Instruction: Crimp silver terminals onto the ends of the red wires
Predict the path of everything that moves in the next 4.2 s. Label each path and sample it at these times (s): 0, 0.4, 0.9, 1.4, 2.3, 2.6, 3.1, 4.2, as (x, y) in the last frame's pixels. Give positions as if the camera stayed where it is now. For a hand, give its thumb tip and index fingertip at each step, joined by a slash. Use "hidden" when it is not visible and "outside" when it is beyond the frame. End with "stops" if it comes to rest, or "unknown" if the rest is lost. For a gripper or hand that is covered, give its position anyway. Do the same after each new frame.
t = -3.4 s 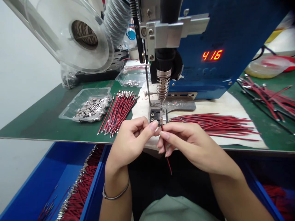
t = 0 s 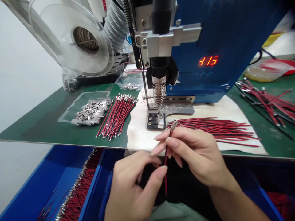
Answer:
red and black wire with silver terminal: (167, 157) (131, 146) hidden hidden hidden hidden hidden hidden
small silver terminal: hidden hidden hidden hidden hidden (146, 100) (158, 109) (156, 109)
left hand: (164, 165)/(164, 173) (132, 145)/(127, 165) (116, 109)/(109, 120) (99, 112)/(96, 112) (125, 108)/(126, 102) (146, 99)/(145, 102) (157, 109)/(157, 111) (157, 109)/(154, 113)
right hand: (163, 139)/(151, 145) (172, 141)/(163, 135) (176, 139)/(171, 145) (190, 128)/(186, 135) (194, 138)/(194, 140) (197, 134)/(196, 136) (174, 119)/(174, 123) (169, 111)/(164, 115)

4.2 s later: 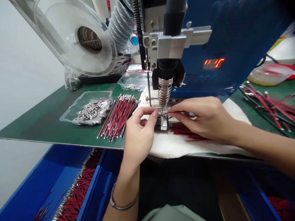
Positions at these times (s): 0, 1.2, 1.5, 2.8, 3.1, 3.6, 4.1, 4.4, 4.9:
red and black wire: (168, 114) (167, 115) (167, 115) (166, 115) (166, 114) (166, 114) (166, 115) (166, 115) (169, 122)
small silver terminal: (159, 111) (162, 113) (162, 113) (160, 113) (160, 114) (160, 113) (160, 113) (160, 113) (162, 117)
right hand: (172, 113)/(167, 117) (173, 115)/(168, 119) (172, 115)/(166, 120) (172, 115)/(166, 120) (173, 114)/(167, 118) (173, 114)/(167, 119) (173, 114)/(167, 119) (173, 114)/(167, 119) (176, 121)/(167, 128)

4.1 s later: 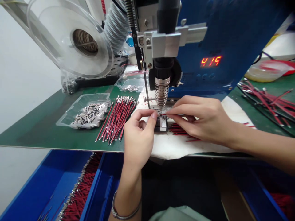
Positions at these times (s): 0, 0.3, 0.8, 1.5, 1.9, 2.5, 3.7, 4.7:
red and black wire: (165, 115) (165, 115) (168, 122) (169, 123) (176, 115) (171, 114) (169, 111) (165, 114)
small silver terminal: (159, 114) (159, 113) (161, 118) (163, 119) (162, 118) (158, 114) stops
left hand: (158, 111)/(156, 115) (158, 112)/(156, 115) (160, 117)/(161, 116) (163, 118)/(164, 118) (160, 117)/(161, 118) (156, 115)/(157, 116) (158, 112)/(158, 114) (159, 112)/(158, 114)
right hand: (173, 114)/(166, 119) (172, 114)/(167, 119) (175, 121)/(166, 128) (175, 122)/(168, 127) (176, 114)/(172, 119) (172, 116)/(169, 120) (172, 112)/(172, 115) (169, 115)/(168, 119)

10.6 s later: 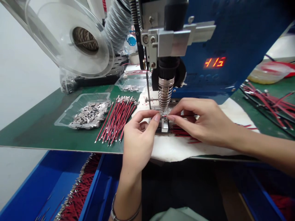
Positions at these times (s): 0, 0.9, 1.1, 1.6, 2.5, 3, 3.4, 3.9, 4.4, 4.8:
small silver terminal: (162, 115) (162, 116) (162, 116) (162, 116) (162, 117) (161, 116) (162, 116) (160, 115) (160, 115) (155, 114)
left hand: (161, 114)/(159, 116) (161, 114)/(158, 118) (161, 114)/(157, 116) (161, 115)/(158, 115) (160, 116)/(159, 118) (160, 117)/(159, 119) (160, 116)/(159, 118) (158, 114)/(157, 118) (158, 113)/(157, 118) (156, 112)/(152, 117)

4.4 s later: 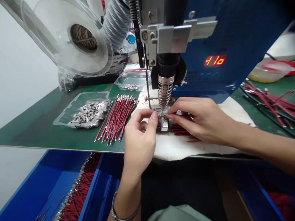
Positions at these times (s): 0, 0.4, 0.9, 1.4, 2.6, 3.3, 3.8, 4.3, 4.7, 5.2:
left hand: (158, 112)/(157, 117) (156, 111)/(152, 116) (161, 116)/(153, 122) (157, 115)/(155, 126) (157, 116)/(155, 129) stops
right hand: (169, 115)/(169, 120) (171, 115)/(169, 120) (174, 115)/(168, 120) (177, 112)/(166, 120) (170, 115)/(166, 121) (170, 114)/(166, 120) stops

